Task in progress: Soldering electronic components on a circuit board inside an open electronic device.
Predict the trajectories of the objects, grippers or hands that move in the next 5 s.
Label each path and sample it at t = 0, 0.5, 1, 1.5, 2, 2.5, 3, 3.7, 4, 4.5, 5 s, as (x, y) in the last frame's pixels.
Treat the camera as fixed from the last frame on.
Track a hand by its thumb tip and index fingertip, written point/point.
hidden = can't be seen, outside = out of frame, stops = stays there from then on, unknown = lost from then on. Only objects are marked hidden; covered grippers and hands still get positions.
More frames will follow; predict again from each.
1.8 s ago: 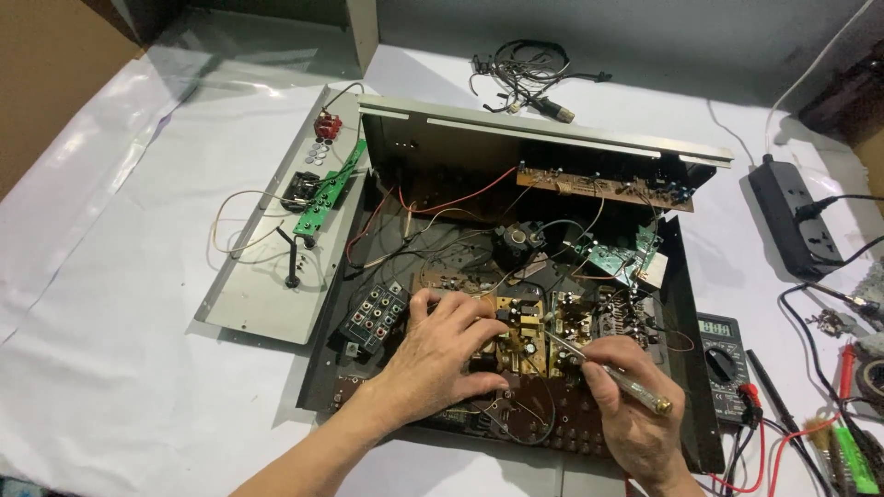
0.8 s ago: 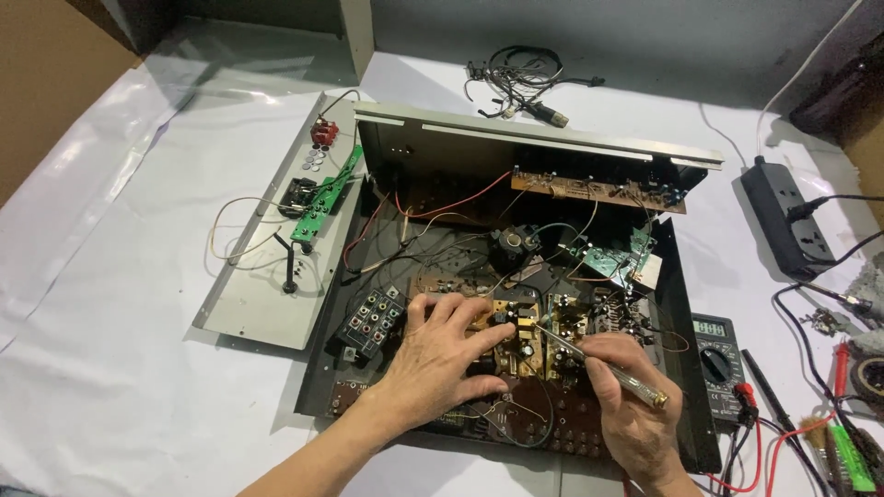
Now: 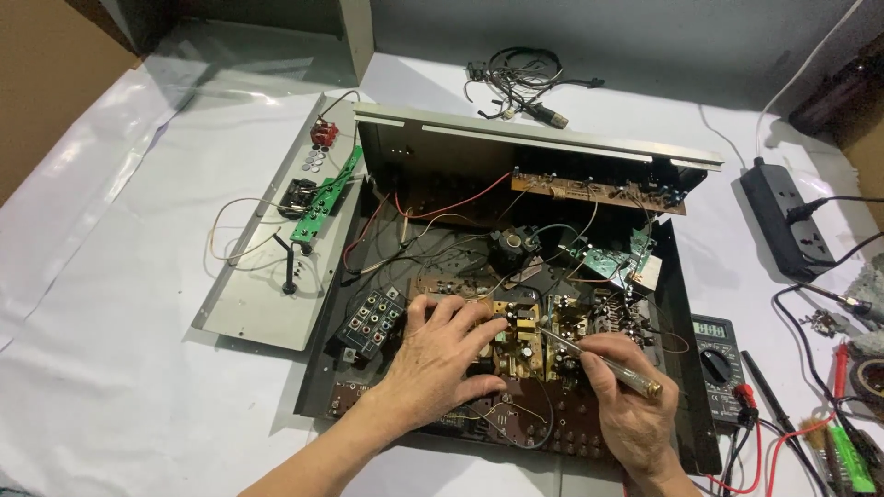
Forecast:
clear-handled tester screwdriver with brass cap: (602, 362) (595, 363) (597, 364) (601, 364) (604, 368) (604, 370) (601, 370) (603, 372) (600, 372) (603, 373) (622, 374)
right hand: (586, 358)/(581, 347) (576, 363)/(570, 349) (577, 367)/(573, 350) (582, 363)/(578, 352) (586, 361)/(581, 353) (585, 364)/(578, 354) (583, 366)/(576, 356) (584, 365)/(577, 360) (583, 367)/(574, 363) (587, 366)/(577, 364) (611, 369)/(600, 366)

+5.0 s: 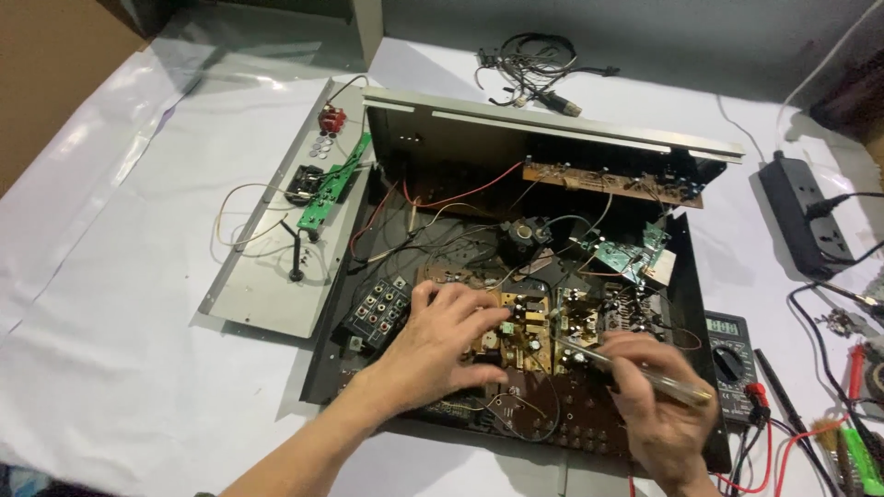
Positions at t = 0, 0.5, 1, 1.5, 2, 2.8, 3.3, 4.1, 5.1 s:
clear-handled tester screwdriver with brass cap: (633, 370) (566, 399) (573, 403) (566, 402) (563, 401) (577, 398) (577, 409) (562, 406) (539, 403)
left hand: (504, 384)/(510, 315) (479, 378)/(480, 333) (488, 377)/(487, 348) (488, 374)/(486, 349) (489, 374)/(486, 349) (495, 375)/(487, 347) (494, 375)/(488, 349) (494, 374)/(488, 348) (466, 369)/(469, 326)
right hand: (621, 364)/(610, 361) (560, 403)/(548, 393) (566, 404)/(553, 388) (555, 397)/(543, 392) (553, 403)/(539, 394) (568, 394)/(558, 383) (559, 409)/(550, 398) (541, 406)/(537, 400) (527, 419)/(520, 396)

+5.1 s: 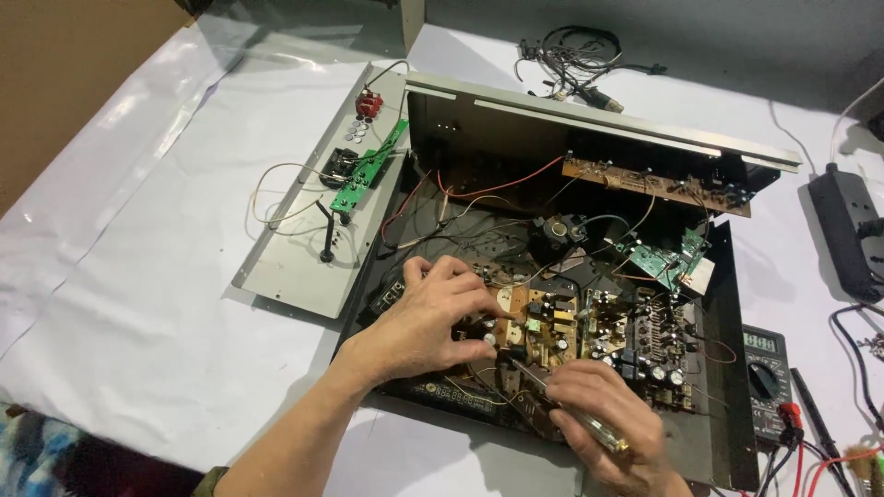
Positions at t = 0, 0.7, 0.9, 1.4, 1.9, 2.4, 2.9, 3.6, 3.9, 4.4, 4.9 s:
left hand: (494, 361)/(499, 319) (489, 357)/(498, 330) (486, 356)/(493, 336) (489, 357)/(493, 337) (488, 357)/(493, 338) (501, 351)/(513, 320) (502, 349)/(503, 334) stops
right hand: (553, 417)/(548, 393) (551, 409)/(543, 381) (556, 405)/(546, 378) (560, 398)/(551, 377) (561, 399)/(550, 377) (575, 400)/(569, 375) (565, 402)/(553, 378) stops

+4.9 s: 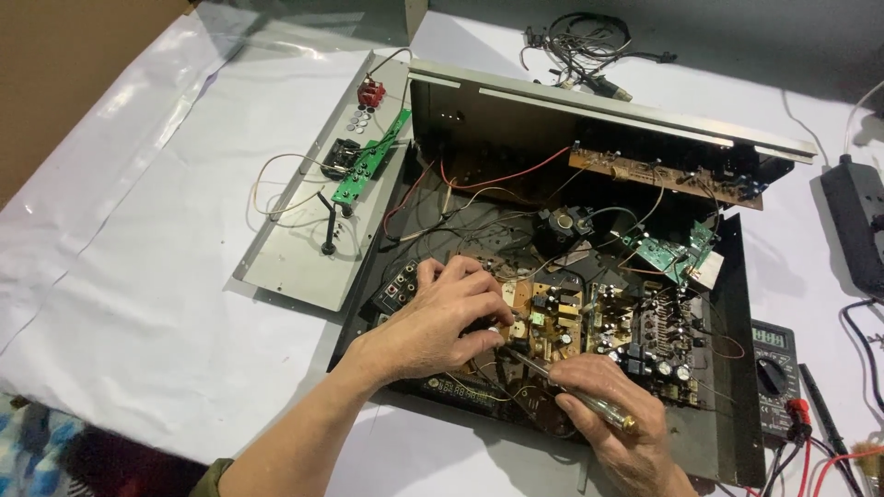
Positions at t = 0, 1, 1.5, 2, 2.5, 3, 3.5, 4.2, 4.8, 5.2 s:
clear-handled tester screwdriver with brass cap: (570, 387) (584, 393) (599, 394) (616, 391) (601, 393) (588, 394) (585, 399) (599, 372) (579, 371) (573, 375)
left hand: (504, 343)/(506, 329) (504, 342)/(506, 330) (508, 350)/(506, 329) (522, 360)/(520, 335) (516, 349)/(502, 330) (497, 366)/(497, 351) (501, 367)/(497, 359) (529, 367)/(532, 312) stops
right hand: (565, 400)/(554, 370) (579, 393)/(565, 381) (594, 391)/(579, 384) (607, 382)/(593, 380) (592, 390)/(581, 376) (580, 392)/(567, 379) (575, 401)/(563, 390) (588, 383)/(586, 359) (570, 386)/(569, 366) (559, 383)/(563, 365)

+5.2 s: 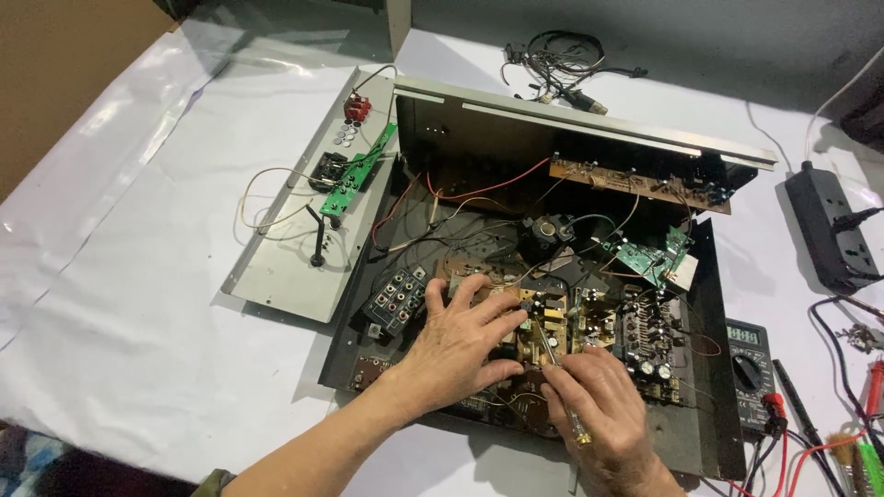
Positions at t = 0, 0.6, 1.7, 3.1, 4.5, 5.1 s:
clear-handled tester screwdriver with brass cap: (559, 380) (556, 382) (557, 381) (579, 309) (560, 314) (580, 315)
right hand: (547, 388)/(549, 370) (543, 390)/(545, 370) (543, 388)/(547, 370) (561, 302)/(570, 305) (541, 311)/(550, 311) (560, 305)/(571, 308)

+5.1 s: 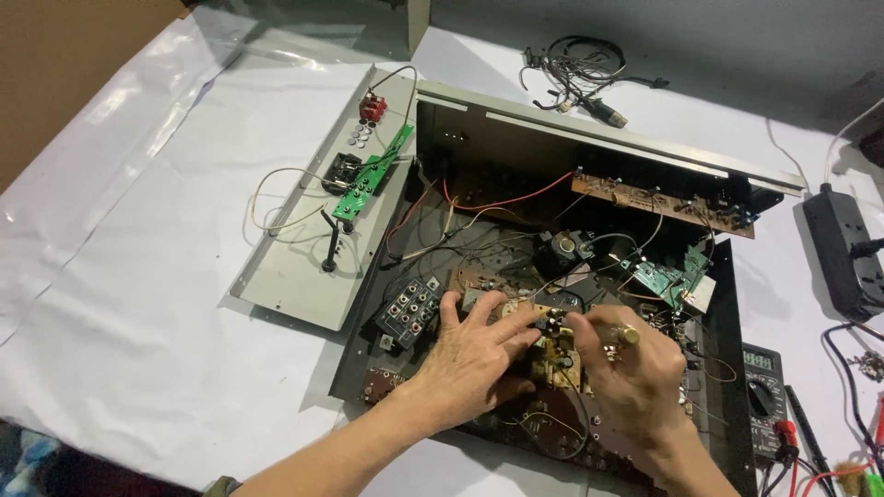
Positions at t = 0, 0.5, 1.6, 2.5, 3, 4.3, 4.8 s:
clear-handled tester screwdriver with brass cap: (597, 335) (588, 332) (681, 338) (642, 330) (657, 334) stops
right hand: (577, 324)/(587, 327) (570, 323)/(582, 321) (673, 328)/(659, 327) (641, 326)/(631, 324) (658, 323)/(644, 330) stops

